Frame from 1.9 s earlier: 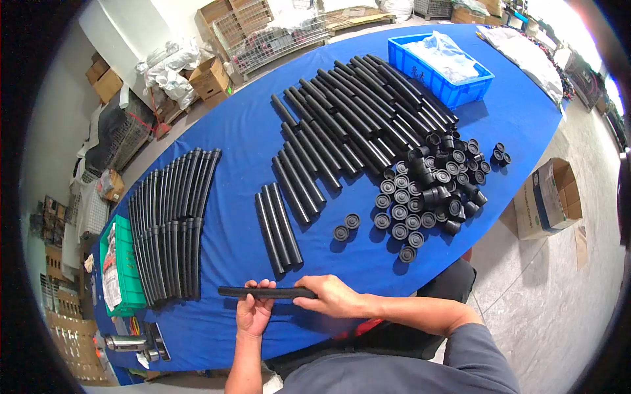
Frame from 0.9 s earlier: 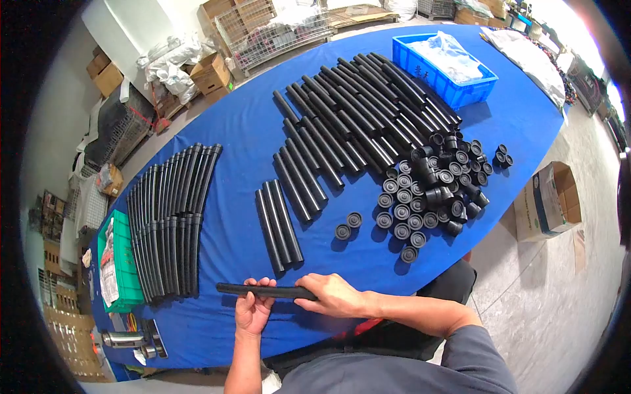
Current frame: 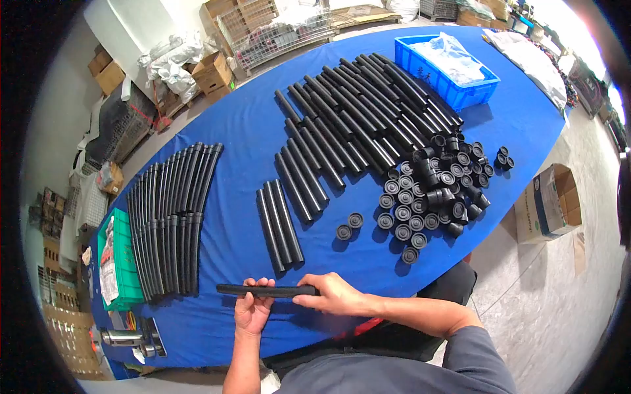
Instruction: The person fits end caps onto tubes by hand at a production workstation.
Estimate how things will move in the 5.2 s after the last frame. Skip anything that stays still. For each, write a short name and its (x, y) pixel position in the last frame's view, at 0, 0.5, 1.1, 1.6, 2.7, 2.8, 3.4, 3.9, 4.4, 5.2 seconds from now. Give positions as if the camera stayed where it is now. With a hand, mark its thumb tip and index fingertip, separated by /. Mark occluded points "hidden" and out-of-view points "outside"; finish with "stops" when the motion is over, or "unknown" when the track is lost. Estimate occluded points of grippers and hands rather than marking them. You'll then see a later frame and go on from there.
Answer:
black plastic tube: (265, 291) (264, 292) (264, 291) (265, 290) (270, 288) (268, 288) (274, 297) (154, 168) (159, 182) (157, 186)
black round end cap: (312, 291) (311, 292) (309, 295) (311, 291) (317, 277) (317, 277) (317, 280) (157, 142) (163, 158) (161, 163)
left hand: (249, 295)/(251, 282) (247, 294)/(250, 282) (249, 295)/(251, 282) (249, 294)/(251, 282) (238, 296)/(241, 283) (225, 298)/(233, 286) (267, 315)/(264, 294) (156, 181)/(150, 178) (160, 190)/(155, 187) (159, 193)/(154, 190)
right hand: (297, 302)/(302, 289) (294, 302)/(302, 289) (297, 305)/(301, 287) (296, 300)/(300, 288) (302, 288)/(302, 280) (301, 287)/(301, 282) (304, 289)/(302, 279) (304, 288)/(306, 276) stops

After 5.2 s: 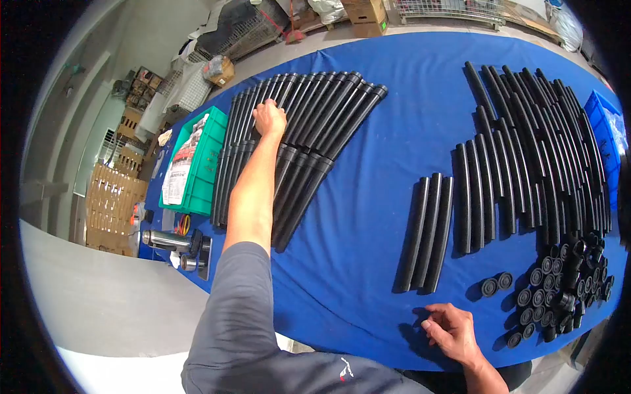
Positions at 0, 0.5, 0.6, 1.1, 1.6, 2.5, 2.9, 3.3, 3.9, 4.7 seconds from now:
black plastic tube: (416, 234) (416, 234) (416, 234) (401, 233) (348, 273) (384, 345) (370, 339) (385, 339) (377, 345) (371, 332)
black round end cap: (489, 287) (489, 287) (489, 287) (474, 294) (458, 300) stops
left hand: (280, 110)/(273, 104) (368, 158)/(361, 141) (403, 219)/(402, 195) (407, 250)/(397, 229) (333, 292)/(338, 270) (359, 349)/(372, 336) (361, 347)/(367, 323) (377, 348)/(376, 335) (359, 350)/(359, 335) (363, 357)/(371, 335)
right hand: (423, 324)/(427, 313) (422, 333)/(426, 323) (427, 332)/(434, 324) (482, 298)/(495, 283) (455, 311)/(465, 303) (397, 371)/(395, 338) (398, 372)/(398, 340) (409, 358)/(407, 339) (404, 367)/(394, 344) (403, 376)/(403, 338)

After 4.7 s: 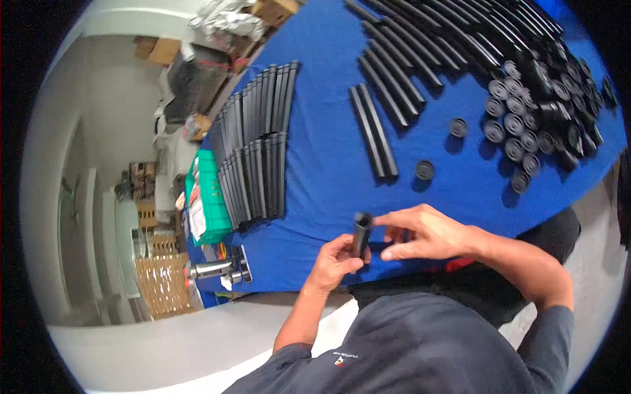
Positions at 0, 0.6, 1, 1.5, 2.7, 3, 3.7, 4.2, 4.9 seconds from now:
black plastic tube: (361, 237) (362, 236) (372, 235) (370, 242) (336, 209) (336, 209) (333, 210) (335, 211) (350, 212)
black round end cap: (425, 169) (425, 169) (425, 169) (425, 169) (412, 186) (400, 199) (396, 205) (395, 206) (403, 204)
left hand: (360, 263)/(365, 241) (369, 251)/(361, 244) (362, 244)/(356, 231) (365, 252)/(358, 235) (347, 211)/(351, 198) (351, 212)/(348, 197) (353, 213)/(351, 198) (353, 213)/(351, 199) (341, 221)/(343, 205)
right hand: (387, 259)/(375, 223) (388, 241)/(385, 225) (390, 247)/(380, 229) (387, 256)/(376, 236) (412, 196)/(408, 175) (397, 214)/(395, 193) (391, 215)/(386, 196) (390, 218)/(385, 195) (388, 215)/(390, 203)

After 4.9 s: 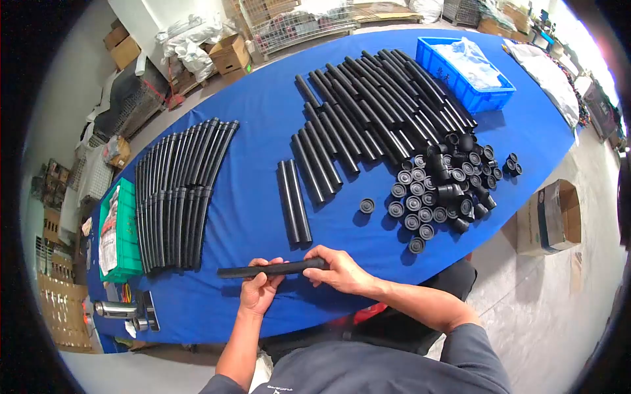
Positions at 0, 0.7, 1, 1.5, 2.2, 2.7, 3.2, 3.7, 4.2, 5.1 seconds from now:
right hand: (305, 272)/(306, 263) (308, 276)/(308, 261) (306, 282)/(308, 264) (307, 277)/(306, 263) (304, 277)/(308, 274) (308, 286)/(313, 275) (308, 284)/(310, 271) (308, 284)/(310, 271) (306, 283)/(303, 265) (307, 282)/(311, 267)

